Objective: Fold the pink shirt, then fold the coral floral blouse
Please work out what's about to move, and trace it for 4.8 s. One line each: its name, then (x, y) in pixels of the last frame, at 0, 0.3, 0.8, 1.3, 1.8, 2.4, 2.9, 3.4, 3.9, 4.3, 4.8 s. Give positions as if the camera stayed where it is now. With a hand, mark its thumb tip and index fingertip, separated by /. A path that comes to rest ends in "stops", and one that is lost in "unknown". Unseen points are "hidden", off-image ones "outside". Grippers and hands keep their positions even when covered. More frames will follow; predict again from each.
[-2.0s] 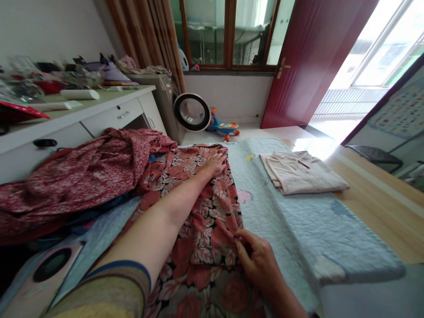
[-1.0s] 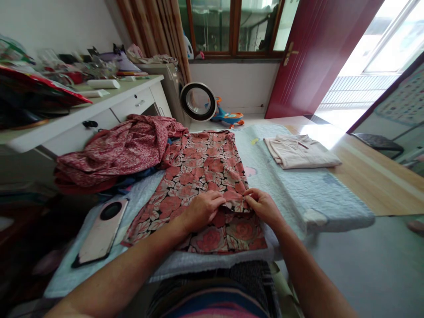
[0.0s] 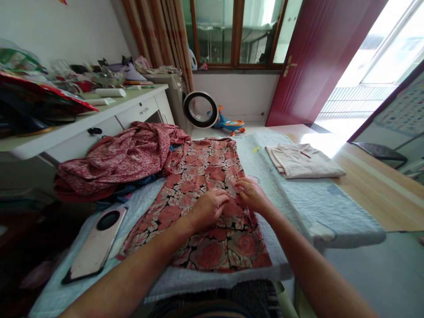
coral floral blouse: (205, 184) (202, 186) (205, 186) (202, 184) (203, 184) (204, 183) (204, 182) (201, 186) (203, 192) (202, 196) (201, 195)
left hand: (226, 204)/(230, 205) (228, 207)/(229, 208) (226, 176)/(224, 166) (227, 180)/(224, 169) (227, 180)/(223, 169) (227, 180)/(223, 169) (227, 179)/(221, 168) (219, 172)/(218, 164) (218, 174)/(217, 166) (218, 174)/(216, 166) (178, 174)/(177, 167)
right hand: (239, 188)/(233, 187) (231, 180)/(229, 174) (233, 154)/(229, 153) (229, 148)/(226, 146) (228, 146)/(225, 143) (228, 144)/(228, 145) (226, 145)/(225, 146) (225, 152)/(224, 151) (223, 169)/(222, 166) (220, 196)/(216, 189) (220, 198)/(217, 191)

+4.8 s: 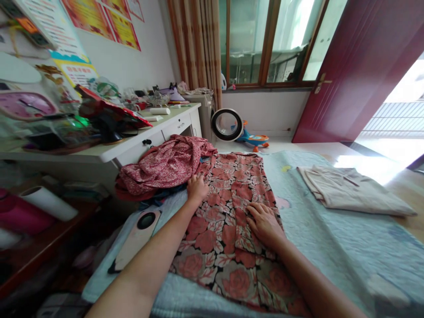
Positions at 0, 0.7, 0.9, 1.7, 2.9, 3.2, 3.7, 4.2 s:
coral floral blouse: (227, 210) (231, 207) (230, 208) (233, 210) (230, 217) (234, 215) (242, 214) (245, 211)
left hand: (206, 185)/(205, 179) (220, 189)/(221, 187) (215, 184)/(216, 182) (224, 186)/(232, 183) (184, 227)/(186, 224) (197, 230)/(202, 226) (214, 241)/(221, 230) (228, 259)/(233, 243)

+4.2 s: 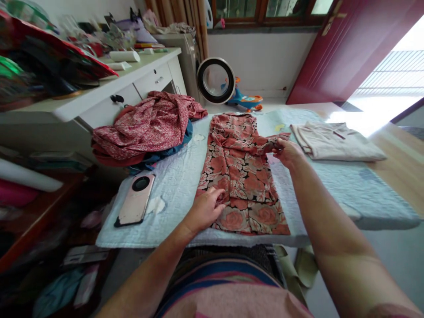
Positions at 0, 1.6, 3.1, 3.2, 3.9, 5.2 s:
left hand: (224, 206)/(228, 194) (218, 213)/(221, 215) (226, 221)/(224, 221) (222, 215)/(223, 216) (207, 151)/(210, 152) (214, 124)/(218, 125)

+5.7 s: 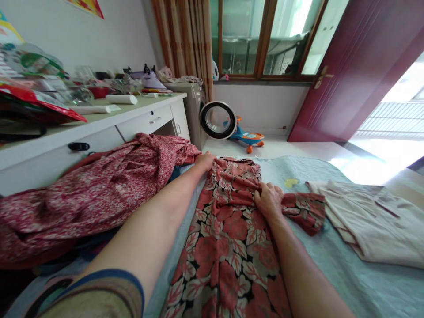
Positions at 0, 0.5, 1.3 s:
left hand: (214, 163)/(215, 163) (215, 160)/(217, 158) (221, 154)/(218, 150)

